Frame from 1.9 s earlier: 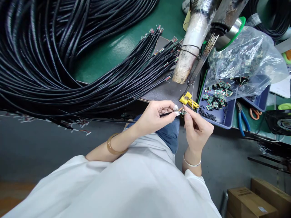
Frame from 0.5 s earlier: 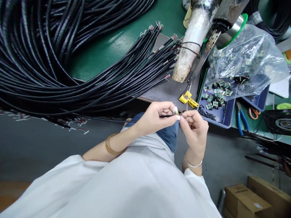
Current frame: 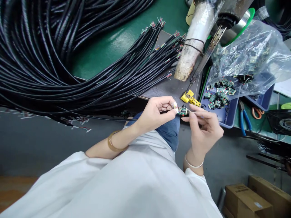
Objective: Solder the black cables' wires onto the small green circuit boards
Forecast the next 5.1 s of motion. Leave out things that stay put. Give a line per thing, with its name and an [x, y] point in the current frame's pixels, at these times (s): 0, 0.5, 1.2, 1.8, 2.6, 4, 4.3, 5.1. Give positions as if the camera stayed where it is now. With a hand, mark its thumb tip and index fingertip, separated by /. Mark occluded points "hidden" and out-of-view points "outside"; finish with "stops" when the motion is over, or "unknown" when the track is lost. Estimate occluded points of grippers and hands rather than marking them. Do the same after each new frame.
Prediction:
black cable: [165, 111] [169, 99] [172, 93] [171, 96] [168, 107] [171, 97] [171, 101] [167, 113]
small green circuit board: [183, 111] [185, 99] [190, 96] [188, 95] [181, 106] [189, 95] [187, 99] [183, 112]
left hand: [179, 112]/[174, 112] [180, 101]/[179, 105] [184, 96]/[182, 99] [182, 97]/[182, 101] [180, 108]/[178, 109] [183, 96]/[182, 98] [181, 101]/[180, 103] [178, 117]/[177, 116]
right hand: [192, 113]/[194, 114] [187, 107]/[189, 110] [189, 104]/[191, 106] [189, 104]/[189, 105] [185, 110]/[182, 104] [189, 104]/[189, 106] [190, 104]/[192, 105] [185, 112]/[180, 109]

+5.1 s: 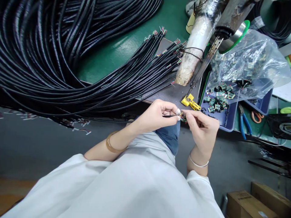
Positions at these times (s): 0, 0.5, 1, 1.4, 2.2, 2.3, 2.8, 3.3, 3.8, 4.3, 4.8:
black cable: [167, 116] [167, 108] [171, 102] [172, 100] [172, 99] [173, 99] [171, 100] [169, 114] [168, 108] [171, 102] [172, 99]
small green circuit board: [183, 116] [184, 108] [187, 102] [189, 100] [188, 100] [189, 100] [186, 102] [186, 116] [186, 110] [187, 103] [189, 101]
left hand: [179, 120]/[178, 119] [177, 110]/[178, 111] [181, 103]/[182, 105] [181, 100]/[183, 104] [181, 99]/[183, 104] [181, 99]/[185, 103] [180, 101]/[182, 105] [183, 118]/[180, 121] [181, 109]/[179, 112] [182, 102]/[185, 107] [184, 100]/[181, 106]
right hand: [185, 115]/[180, 112] [207, 115]/[215, 108] [187, 110]/[190, 110] [188, 108]/[189, 107] [187, 106]/[188, 106] [188, 106]/[188, 106] [187, 109]/[187, 110] [191, 113]/[188, 109] [220, 120]/[233, 115] [188, 109]/[189, 110] [189, 105]/[190, 107]

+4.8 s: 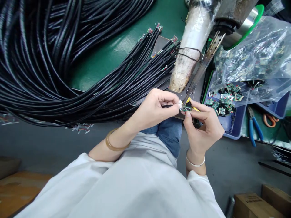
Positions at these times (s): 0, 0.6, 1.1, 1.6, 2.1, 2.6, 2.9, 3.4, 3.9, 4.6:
black cable: [167, 106] [166, 108] [166, 105] [164, 109] [174, 109] [175, 109] [176, 109] [175, 114] [103, 136] [157, 127]
small green circuit board: [186, 108] [185, 110] [185, 110] [186, 109] [187, 107] [186, 109] [185, 110] [185, 114] [166, 178] [175, 120]
thin silver solder wire: hidden hidden hidden hidden hidden hidden hidden hidden [234, 130] [216, 95]
left hand: [181, 107]/[178, 114] [179, 110]/[176, 115] [179, 109]/[177, 114] [178, 109]/[180, 109] [176, 108]/[182, 108] [175, 109]/[179, 110] [175, 109]/[179, 112] [176, 114]/[178, 116] [153, 170]/[150, 176] [167, 128]/[171, 126]
right hand: [187, 113]/[188, 115] [186, 116]/[187, 118] [186, 116]/[186, 121] [188, 114]/[188, 118] [188, 112]/[187, 115] [187, 114]/[186, 119] [187, 115]/[187, 120] [186, 118]/[186, 121] [246, 141]/[230, 127] [225, 115]/[228, 116]

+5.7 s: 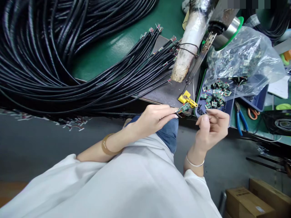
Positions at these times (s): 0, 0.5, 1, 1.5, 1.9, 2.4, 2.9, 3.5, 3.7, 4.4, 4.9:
black cable: [170, 114] [170, 115] [164, 106] [168, 99] [167, 98] [167, 98] hidden hidden hidden hidden hidden
small green circuit board: [185, 108] [184, 113] [183, 103] [186, 95] [187, 92] [186, 93] hidden hidden hidden hidden hidden
black cable: hidden hidden hidden hidden hidden hidden hidden [179, 121] [167, 143] [172, 106] [171, 106]
small green circuit board: hidden hidden hidden hidden hidden hidden hidden hidden hidden [193, 102] [187, 101]
thin silver solder wire: [194, 94] [191, 94] [205, 105] hidden hidden hidden [219, 100] [202, 82] [200, 83] [190, 89] [190, 90]
left hand: [176, 116]/[180, 113] [177, 122]/[181, 114] [177, 107]/[174, 110] [179, 101]/[174, 104] [180, 99]/[175, 103] [179, 99]/[174, 104] [169, 124]/[169, 122] [175, 120]/[174, 123] [168, 146]/[165, 148] [181, 109]/[176, 111] [179, 106]/[175, 110]
right hand: [203, 114]/[204, 110] [189, 109]/[190, 112] [213, 112]/[218, 108] [186, 105]/[188, 105] [185, 101]/[186, 100] [184, 101]/[185, 102] [226, 123]/[238, 117] [203, 98]/[204, 99] [208, 99]/[209, 101] [192, 111]/[194, 110] [189, 112]/[191, 111]

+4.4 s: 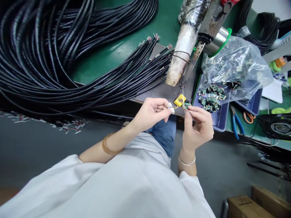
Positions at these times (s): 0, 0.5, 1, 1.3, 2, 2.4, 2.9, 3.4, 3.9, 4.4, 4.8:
black cable: [166, 109] [165, 109] [165, 106] [165, 106] [166, 104] [165, 104] [165, 104] [164, 104] [166, 99] [166, 98] [164, 100]
small green circuit board: [187, 105] [181, 104] [178, 108] [186, 104] [182, 102] [177, 102] [181, 103] [181, 103] [182, 97] [182, 95] [181, 97]
left hand: [175, 111]/[171, 113] [173, 109]/[170, 113] [174, 107]/[170, 110] [173, 109]/[169, 108] [173, 108]/[170, 107] [172, 104]/[169, 105] [172, 106]/[169, 107] [174, 107]/[168, 107] [176, 100]/[174, 102] [175, 98]/[174, 100] [174, 102]/[172, 102]
right hand: [186, 113]/[188, 113] [183, 114]/[184, 114] [183, 113]/[185, 114] [188, 112]/[191, 113] [182, 113]/[185, 113] [180, 112]/[182, 113] [182, 113]/[185, 114] [183, 114]/[185, 113] [178, 108]/[178, 110] stops

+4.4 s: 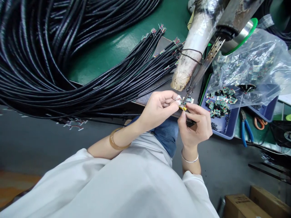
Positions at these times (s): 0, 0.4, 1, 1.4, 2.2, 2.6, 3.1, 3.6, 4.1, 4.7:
black cable: [170, 103] [168, 106] [169, 106] [170, 106] [169, 106] [169, 108] [168, 111] [168, 115] [168, 110] [169, 106]
small green circuit board: [189, 101] [187, 103] [184, 104] [185, 105] [184, 104] [181, 113] [179, 112] [181, 113] [184, 106] [187, 103]
left hand: [181, 104]/[179, 106] [180, 108]/[177, 108] [180, 110]/[177, 111] [182, 110]/[177, 112] [178, 110]/[172, 112] [177, 112]/[170, 115] [178, 116]/[171, 117] [180, 118]/[177, 122] [179, 109]/[177, 115] [180, 104]/[176, 111]

